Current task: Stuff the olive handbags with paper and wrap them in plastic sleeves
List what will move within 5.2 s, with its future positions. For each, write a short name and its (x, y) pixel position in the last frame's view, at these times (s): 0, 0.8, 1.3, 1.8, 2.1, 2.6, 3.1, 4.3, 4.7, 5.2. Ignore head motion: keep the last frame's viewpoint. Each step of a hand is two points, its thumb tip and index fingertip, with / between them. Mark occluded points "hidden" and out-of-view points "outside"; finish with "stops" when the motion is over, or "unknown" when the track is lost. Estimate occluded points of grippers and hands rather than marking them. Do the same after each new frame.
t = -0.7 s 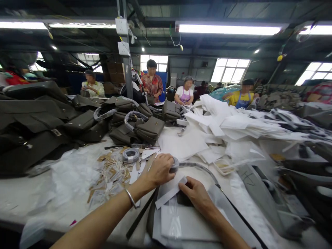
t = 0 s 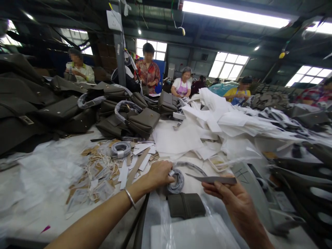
coiled strap in plastic wrap: (175, 181) (173, 177) (172, 177) (172, 175) (171, 176) (170, 176) (167, 179) (166, 179) (171, 175) (170, 179)
white and brown paper strip: (212, 180) (179, 175) (175, 178) (171, 175) (172, 174) (176, 175) (172, 173) (170, 166) (171, 170) (170, 167)
left hand: (171, 177)/(171, 171) (171, 172)/(171, 160) (168, 172)/(168, 167) (168, 170)/(169, 165) (169, 169)/(171, 163) (166, 156)/(167, 164) unknown
right hand: (215, 183)/(215, 183) (186, 181)/(184, 179) (176, 176)/(179, 178) (173, 176)/(173, 178) (176, 169)/(171, 171) (176, 167)/(174, 172) (174, 172)/(169, 173) (170, 169)/(174, 170) (174, 169)/(174, 170) (174, 167)/(172, 170)

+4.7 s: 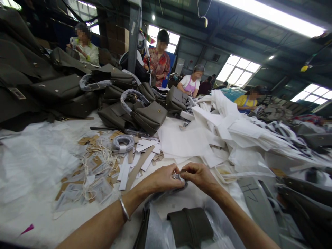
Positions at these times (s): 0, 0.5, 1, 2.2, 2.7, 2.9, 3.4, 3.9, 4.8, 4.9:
coiled strap in plastic wrap: (177, 182) (176, 186) (177, 190) hidden hidden hidden (188, 177) (186, 176) (177, 188) (180, 188)
right hand: (182, 175)/(181, 177) (182, 173)/(179, 176) (183, 189)/(180, 176) (320, 236)/outside unknown

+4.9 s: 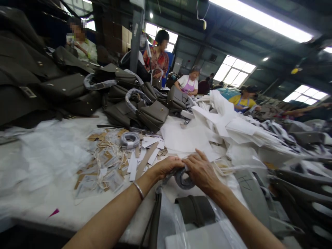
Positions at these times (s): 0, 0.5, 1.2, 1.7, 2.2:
brown hang tag with clear pouch: hidden hidden hidden (117, 184) (105, 181)
left hand: (186, 167)/(186, 167) (168, 140)/(167, 141) (115, 162)/(112, 163) (120, 174)/(112, 177) (96, 156)/(99, 158)
right hand: (190, 167)/(183, 164) (188, 167)/(186, 156) (176, 202)/(172, 186) (177, 204)/(173, 188) (176, 201)/(174, 181)

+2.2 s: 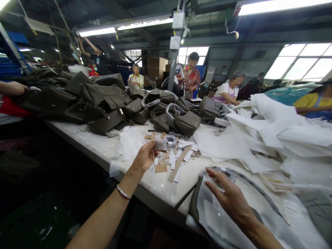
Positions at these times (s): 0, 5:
olive handbag in plastic sleeve: (226, 213) (224, 189)
left hand: (157, 141)/(157, 144) (208, 171)/(207, 171)
right hand: (208, 183)/(206, 170) (209, 179)/(208, 178)

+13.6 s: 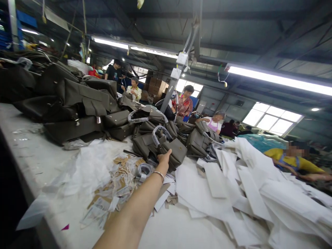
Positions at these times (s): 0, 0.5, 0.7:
olive handbag with wrapped handle: hidden (176, 156) (184, 161)

